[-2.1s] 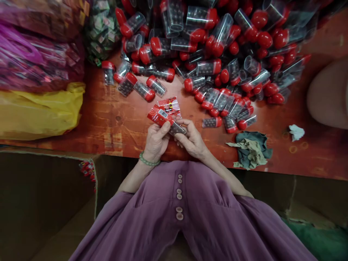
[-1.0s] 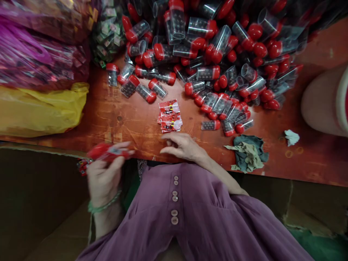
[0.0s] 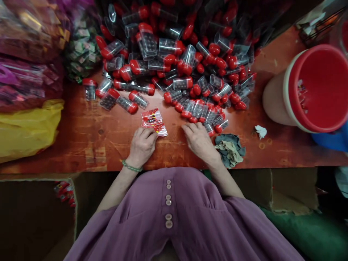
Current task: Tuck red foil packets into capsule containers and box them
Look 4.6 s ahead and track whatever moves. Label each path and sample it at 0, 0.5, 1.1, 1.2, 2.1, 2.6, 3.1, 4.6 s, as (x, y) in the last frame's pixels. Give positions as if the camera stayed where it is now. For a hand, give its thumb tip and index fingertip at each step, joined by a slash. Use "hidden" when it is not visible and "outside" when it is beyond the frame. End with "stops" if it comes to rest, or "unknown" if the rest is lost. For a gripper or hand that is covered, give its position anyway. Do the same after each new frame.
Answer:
clear capsule container with red cap: (191, 131) (192, 132) (175, 138) (174, 138) (168, 150) (169, 143) (164, 140) (159, 153)
red foil packet: (158, 130) (159, 132) (157, 141) (157, 141) (153, 152) (153, 140) (149, 136) (143, 143)
left hand: (156, 135)/(158, 136) (156, 132)/(157, 135) (159, 143)/(159, 143) (159, 144)/(158, 144) (163, 155)/(165, 152) (157, 152)/(159, 145) (160, 143)/(160, 146) (150, 144)/(156, 141)
right hand: (186, 134)/(178, 127) (188, 132)/(188, 129) (178, 141)/(179, 134) (177, 141)/(178, 135) (168, 153)/(169, 148) (166, 149)/(163, 140) (161, 144)/(161, 134) (159, 154)/(155, 147)

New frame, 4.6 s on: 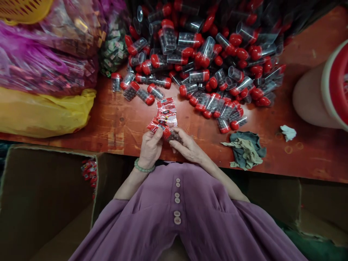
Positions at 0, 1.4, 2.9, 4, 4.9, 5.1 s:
clear capsule container with red cap: (202, 102) hidden (204, 101) (189, 130) (185, 138) (184, 132)
red foil packet: hidden (164, 125) (175, 120) (174, 131) (171, 138) (170, 133)
small stack of red foil packets: (167, 112) (163, 118) (170, 117) stops
left hand: (164, 128)/(170, 127) (111, 143)/(109, 130) (174, 122)/(174, 124) (174, 132)/(177, 132) (177, 141)/(177, 136) (173, 137)/(175, 126)
right hand: (171, 141)/(168, 134) (162, 125)/(168, 111) (203, 106)/(196, 99) (188, 140)/(180, 124) (181, 142)/(175, 139) (182, 137)/(178, 136)

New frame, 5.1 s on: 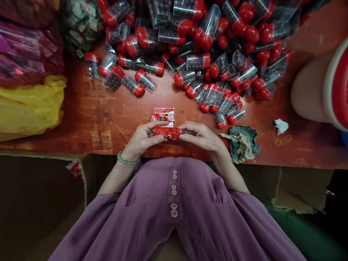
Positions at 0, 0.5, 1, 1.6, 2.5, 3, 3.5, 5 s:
clear capsule container with red cap: (181, 133) (181, 130) (180, 127) (180, 128) (173, 131) (92, 161) hidden hidden
red foil packet: (165, 133) (163, 123) (165, 119) (162, 114) (162, 123) (71, 165) hidden hidden
clear capsule container with red cap: (217, 102) (217, 102) (217, 102) (217, 102) (217, 102) (217, 102) (217, 102) (181, 117)
red foil packet: hidden hidden hidden hidden hidden hidden (161, 127) (161, 112)
left hand: (168, 138)/(170, 124) (173, 128)/(172, 130) (177, 126)/(176, 127) (176, 124)/(174, 123) (172, 136)/(176, 135) (105, 161)/(105, 157) unknown
right hand: (179, 138)/(174, 136) (175, 131)/(175, 126) (179, 124)/(177, 121) (175, 133)/(175, 120) (166, 147)/(176, 134) (143, 161)/(158, 149) (171, 120)/(166, 117) (181, 121)/(177, 115)

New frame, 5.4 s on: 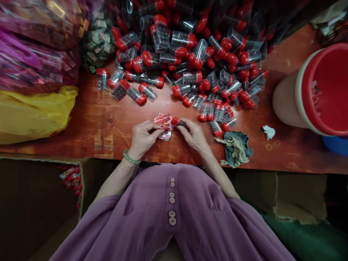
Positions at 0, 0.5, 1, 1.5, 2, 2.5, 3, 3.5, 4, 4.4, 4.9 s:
clear capsule container with red cap: (180, 123) (179, 135) (177, 139) (178, 140) (176, 137) (177, 136) (175, 134) (166, 130) (166, 128) (167, 125) (149, 146)
red foil packet: (163, 125) (166, 133) (166, 136) (165, 140) (160, 136) (160, 132) (160, 127) (150, 122) (150, 118) (155, 120) (141, 145)
left hand: (164, 128)/(164, 130) (168, 138)/(167, 135) (169, 140)/(169, 139) (170, 141)/(170, 140) (166, 137)/(168, 134) (170, 135)/(168, 135) (168, 133)/(168, 134) (161, 125)/(161, 128) (162, 124)/(164, 124) (167, 125)/(166, 126) (154, 151)/(155, 149)
right hand: (178, 127)/(175, 121) (181, 140)/(175, 132) (179, 144)/(172, 135) (180, 144)/(169, 138) (176, 141)/(168, 135) (174, 138)/(169, 130) (171, 137)/(168, 128) (169, 138)/(167, 132) (168, 134)/(165, 129) (166, 133)/(165, 126) (149, 164)/(153, 150)

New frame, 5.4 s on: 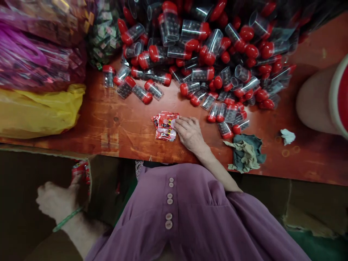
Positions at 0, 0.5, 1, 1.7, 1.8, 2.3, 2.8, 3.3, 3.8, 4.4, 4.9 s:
clear capsule container with red cap: (214, 112) (214, 112) (212, 112) (202, 129) (199, 133) (181, 146) (175, 149) (174, 147) (185, 142) (181, 139) (178, 137)
red foil packet: hidden hidden (170, 120) (168, 122) (168, 126) (166, 143) (164, 147) (159, 145) (169, 136) (168, 127) (164, 123)
small stack of red foil packets: (166, 125) (173, 125) (170, 124) stops
left hand: (83, 170)/(69, 162) (170, 128)/(176, 122) (173, 127)/(172, 128) (169, 123)/(168, 126) (170, 127)/(169, 130) (171, 148)/(170, 147) (170, 151)/(172, 148) (165, 151)/(168, 137) (182, 144)/(180, 142) (180, 136)/(176, 133) (175, 136)/(174, 135)
right hand: (176, 128)/(172, 124) (183, 127)/(178, 125) (216, 115)/(210, 107) (197, 134)/(196, 124) (196, 138)/(193, 129) (182, 151)/(178, 142) (175, 153)/(169, 144) (175, 150)/(166, 143) (184, 145)/(179, 135) (184, 144)/(178, 136) (181, 143)/(176, 131)

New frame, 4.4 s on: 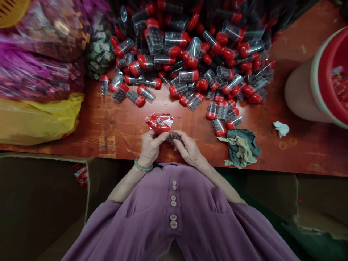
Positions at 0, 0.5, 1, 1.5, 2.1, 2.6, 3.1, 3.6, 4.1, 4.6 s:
clear capsule container with red cap: (171, 135) (167, 133) (163, 132) (159, 130) (159, 130) (157, 131) (158, 131) (142, 145) (130, 149) (138, 151)
red foil packet: (158, 125) (154, 121) (150, 121) (146, 119) (145, 121) (146, 123) (151, 126) (135, 143) (128, 148) (138, 149)
left hand: (169, 132)/(166, 130) (163, 131)/(164, 132) (159, 129)/(160, 126) (155, 127)/(156, 124) (157, 126)/(158, 122) (155, 127)/(157, 126) (154, 130)/(156, 130) (143, 146)/(144, 145) (136, 153)/(137, 153) (145, 154)/(149, 153)
right hand: (174, 140)/(169, 133) (171, 139)/(166, 129) (167, 138)/(164, 124) (163, 138)/(158, 123) (163, 136)/(158, 124) (161, 139)/(156, 125) (160, 136)/(158, 126) (141, 152)/(146, 148) (138, 154)/(133, 132) (137, 152)/(132, 144)

